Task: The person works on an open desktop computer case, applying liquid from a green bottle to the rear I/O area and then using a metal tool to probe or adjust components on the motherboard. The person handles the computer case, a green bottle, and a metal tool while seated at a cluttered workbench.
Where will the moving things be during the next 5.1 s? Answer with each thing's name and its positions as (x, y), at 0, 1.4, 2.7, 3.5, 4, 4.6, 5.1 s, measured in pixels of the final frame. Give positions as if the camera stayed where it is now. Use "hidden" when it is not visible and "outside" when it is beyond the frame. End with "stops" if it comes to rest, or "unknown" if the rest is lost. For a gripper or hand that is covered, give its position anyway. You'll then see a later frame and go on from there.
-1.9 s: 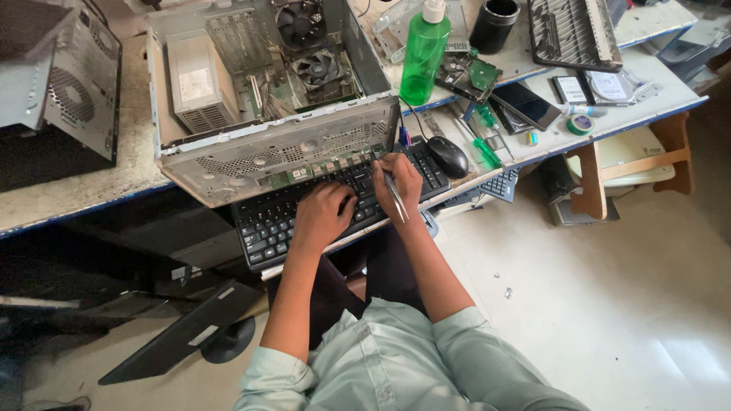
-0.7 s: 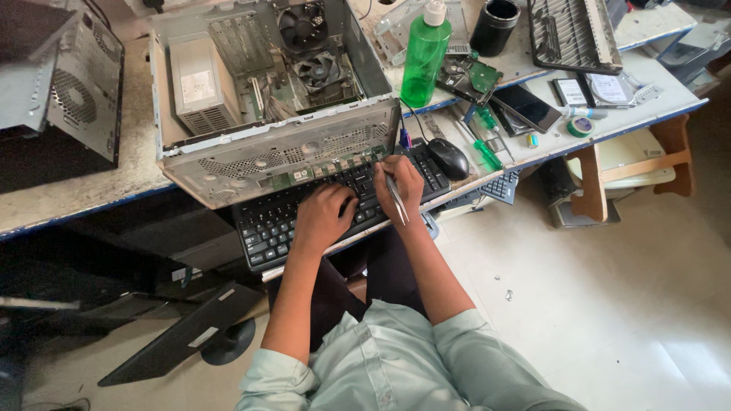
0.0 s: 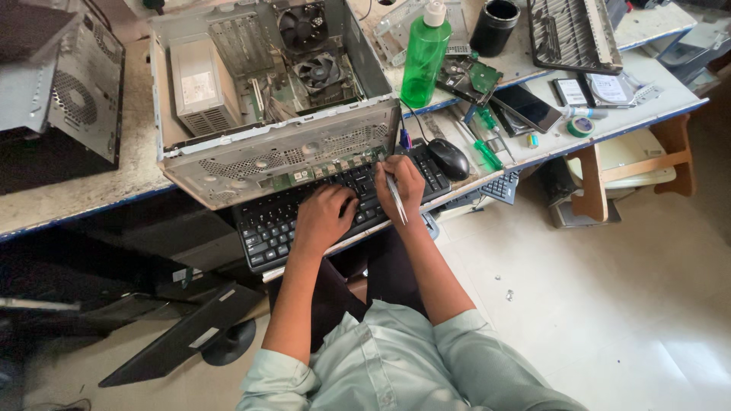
metal tweezers: (395, 195) (405, 185) (408, 178) stops

